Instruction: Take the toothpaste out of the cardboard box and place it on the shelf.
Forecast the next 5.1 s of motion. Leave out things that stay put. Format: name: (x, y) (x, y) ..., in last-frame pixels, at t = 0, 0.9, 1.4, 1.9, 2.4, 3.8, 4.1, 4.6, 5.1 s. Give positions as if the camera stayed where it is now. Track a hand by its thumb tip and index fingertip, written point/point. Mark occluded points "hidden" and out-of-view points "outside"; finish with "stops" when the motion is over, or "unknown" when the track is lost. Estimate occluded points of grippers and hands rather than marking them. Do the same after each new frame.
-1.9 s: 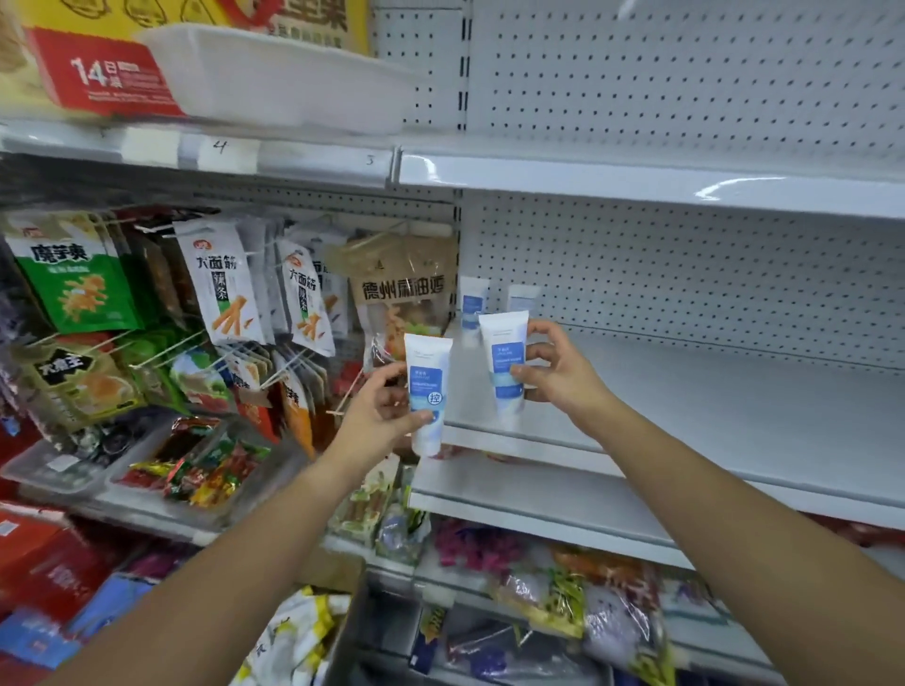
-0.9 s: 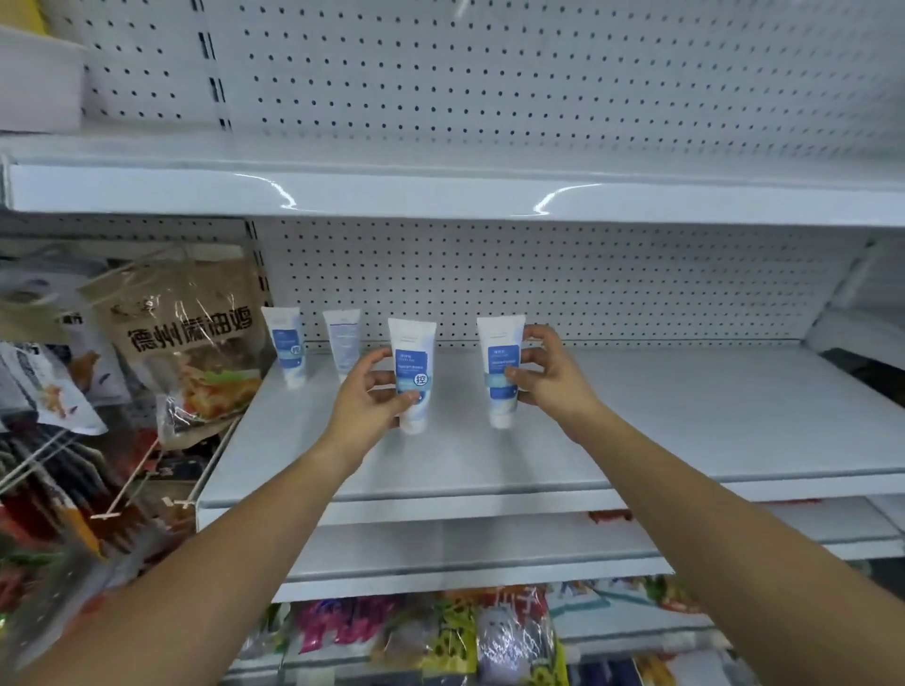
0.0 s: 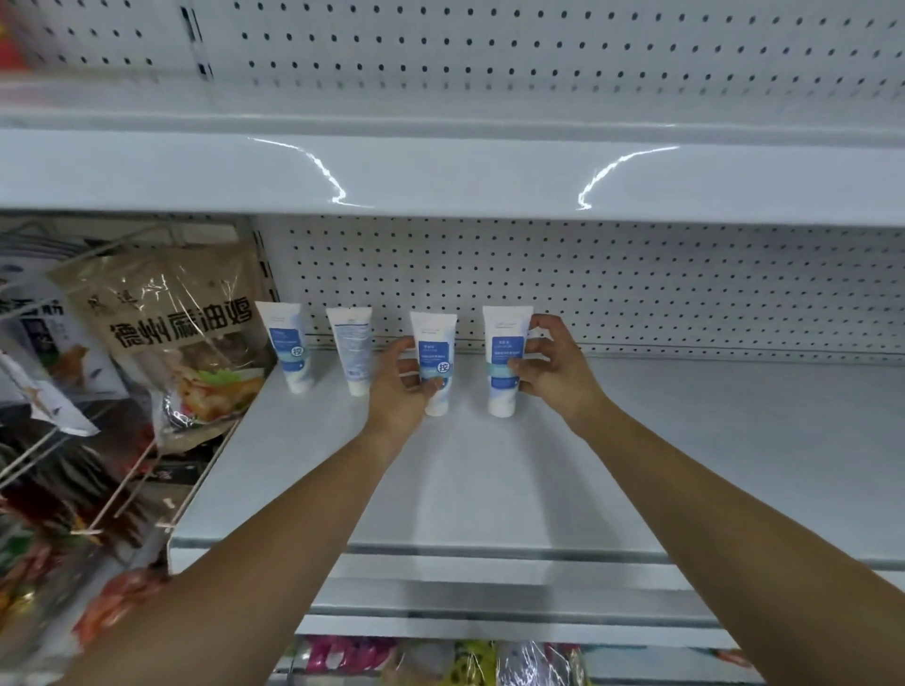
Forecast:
white toothpaste tube with blue label: (505, 358) (507, 346) (508, 343) (516, 338) (526, 343) (510, 356) stops
left hand: (439, 386)/(417, 347) (435, 374)/(418, 342) (439, 382)/(416, 351) (468, 391)/(455, 379) (527, 383)/(502, 353) (512, 393)/(498, 366) (511, 393)/(497, 367) (512, 393)/(498, 367) (514, 394)/(485, 366)
right hand: (509, 367)/(520, 331) (512, 351)/(523, 320) (513, 348)/(524, 319) (519, 340)/(531, 309) (531, 345)/(542, 313) (517, 356)/(527, 329) (516, 356)/(527, 332) (517, 357)/(525, 330) (538, 369)/(542, 357)

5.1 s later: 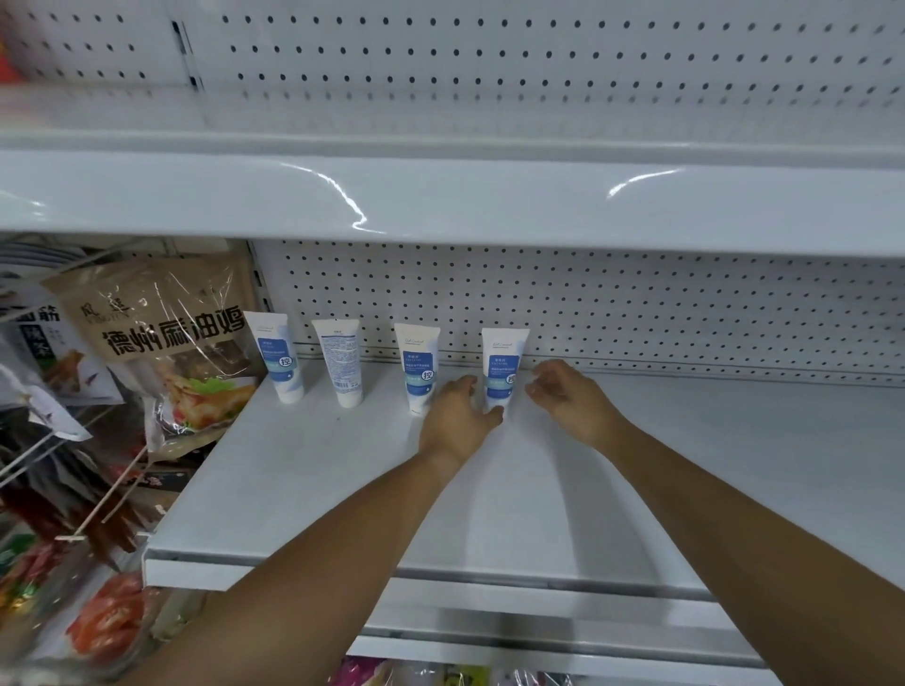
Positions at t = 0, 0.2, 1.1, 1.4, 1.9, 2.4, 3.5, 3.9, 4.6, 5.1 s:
left hand: (503, 410)/(476, 380) (496, 414)/(466, 396) (138, 594)/(114, 586) outside outside outside outside outside outside outside
right hand: (527, 385)/(533, 373) (544, 410)/(551, 390) (251, 537)/(260, 502) outside/(23, 616) outside outside outside outside outside outside

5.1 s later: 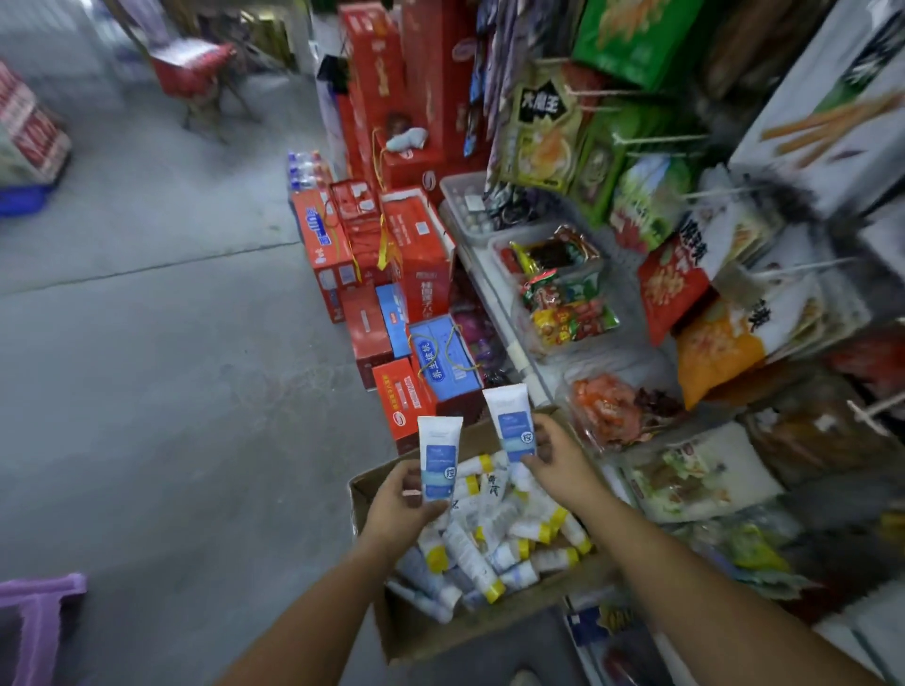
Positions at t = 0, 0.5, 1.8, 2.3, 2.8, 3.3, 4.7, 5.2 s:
white toothpaste tube with blue label: (440, 464) (585, 429) hidden hidden hidden hidden hidden hidden
white toothpaste tube with blue label: (513, 427) (629, 428) hidden hidden hidden hidden hidden hidden
left hand: (445, 510)/(432, 475) (537, 430)/(526, 378) unknown
right hand: (521, 456)/(518, 425) (629, 461)/(644, 407) unknown

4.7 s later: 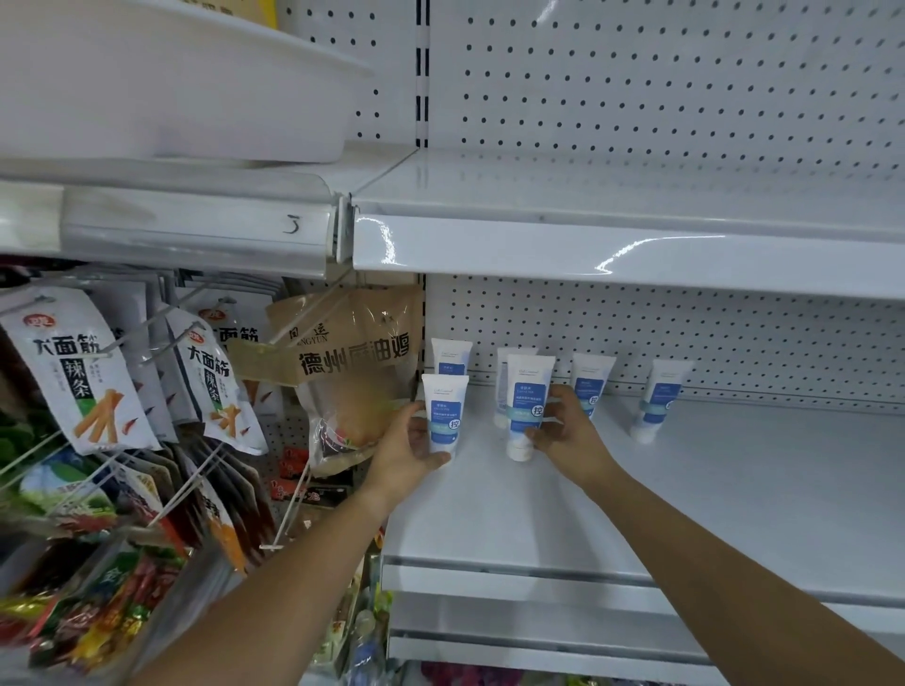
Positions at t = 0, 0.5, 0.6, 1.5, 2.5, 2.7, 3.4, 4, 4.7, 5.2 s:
white toothpaste tube with blue label: (526, 405) (548, 398) (551, 399) (543, 420) (521, 423) (520, 423) (520, 423) (519, 437) stops
left hand: (451, 459)/(433, 411) (446, 443)/(439, 439) (473, 452)/(465, 442) (531, 385)/(531, 364) (505, 394)/(516, 376) (504, 393)/(517, 376) (505, 395)/(515, 376) (517, 366)/(500, 341) (403, 461)/(354, 468) outside
right hand: (529, 433)/(537, 400) (541, 422)/(551, 388) (545, 420)/(554, 388) (540, 440)/(545, 405) (516, 442)/(525, 413) (517, 444)/(525, 414) (518, 444)/(525, 418) (590, 397)/(585, 383) (490, 429)/(485, 404) (238, 647)/(254, 606)

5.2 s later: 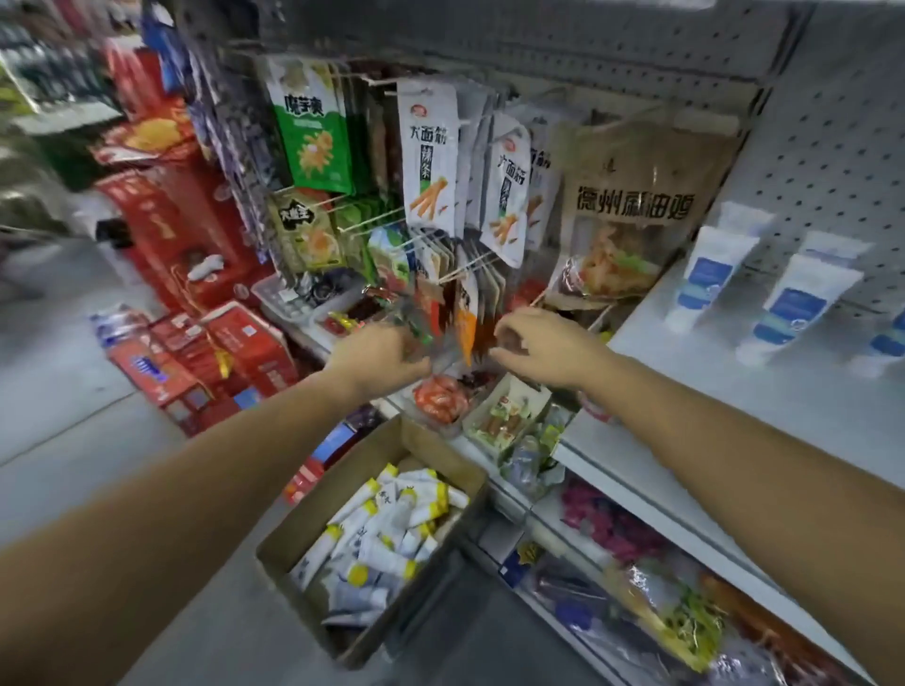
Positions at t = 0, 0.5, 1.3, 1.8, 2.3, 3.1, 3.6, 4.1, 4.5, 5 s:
white toothpaste tube with blue label: (351, 618) (351, 618) (326, 603) (344, 619) (353, 627) (332, 568) (310, 456) (312, 303) (385, 227) (580, 239)
white toothpaste tube with blue label: hidden hidden hidden (402, 547) (404, 555) (389, 493) (378, 420) (388, 302) (469, 236) (685, 256)
left hand: (437, 358)/(403, 362) (341, 472)/(324, 471) (373, 594)/(364, 598) (374, 605)/(366, 616) (380, 608)/(370, 615) (337, 550)/(337, 568) (315, 477)/(316, 468) (313, 337)/(314, 321) (388, 271)/(390, 244) (567, 291)/(571, 254)
right hand: (488, 348)/(499, 338) (382, 463)/(390, 452) (408, 538)/(402, 529) (413, 538)/(402, 532) (418, 560)/(412, 546) (411, 496)/(409, 484) (393, 439)/(396, 428) (389, 328)/(397, 303) (465, 271)/(480, 238) (669, 302)/(694, 267)

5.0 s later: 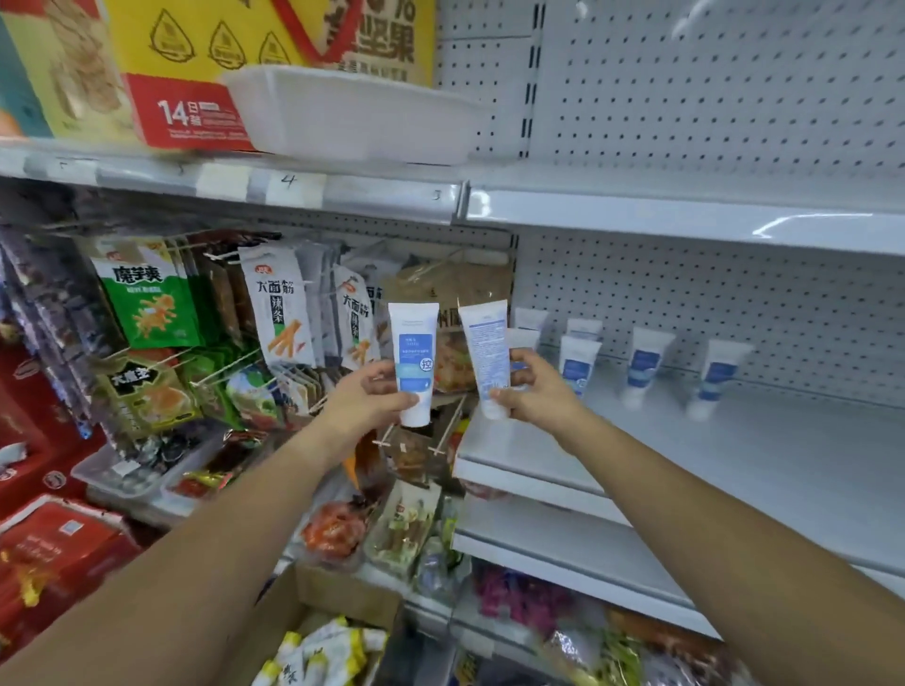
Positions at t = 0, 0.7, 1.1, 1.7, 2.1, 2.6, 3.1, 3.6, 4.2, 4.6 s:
white toothpaste tube with blue label: (414, 361) (626, 378) (652, 370) (649, 384) (648, 388) (639, 393) (640, 393) (643, 393) (655, 392) (655, 392)
white toothpaste tube with blue label: (489, 356) (718, 391) (745, 390) (739, 394) (745, 398) (730, 394) (735, 398) (738, 397) (744, 389) (744, 390)
left hand: (416, 401)/(413, 371) (619, 422)/(608, 387) (648, 409)/(637, 380) (650, 415)/(641, 389) (648, 416)/(638, 394) (637, 419)/(630, 397) (637, 424)/(630, 400) (641, 439)/(639, 410) (643, 393)/(612, 375) (684, 350)/(670, 336)
right hand: (489, 391)/(498, 362) (713, 430)/(724, 395) (741, 425)/(756, 395) (734, 424)/(746, 396) (741, 425)/(750, 401) (725, 421)/(733, 397) (727, 425)/(737, 401) (731, 423)/(740, 399) (736, 415)/(746, 391) (738, 417)/(748, 392)

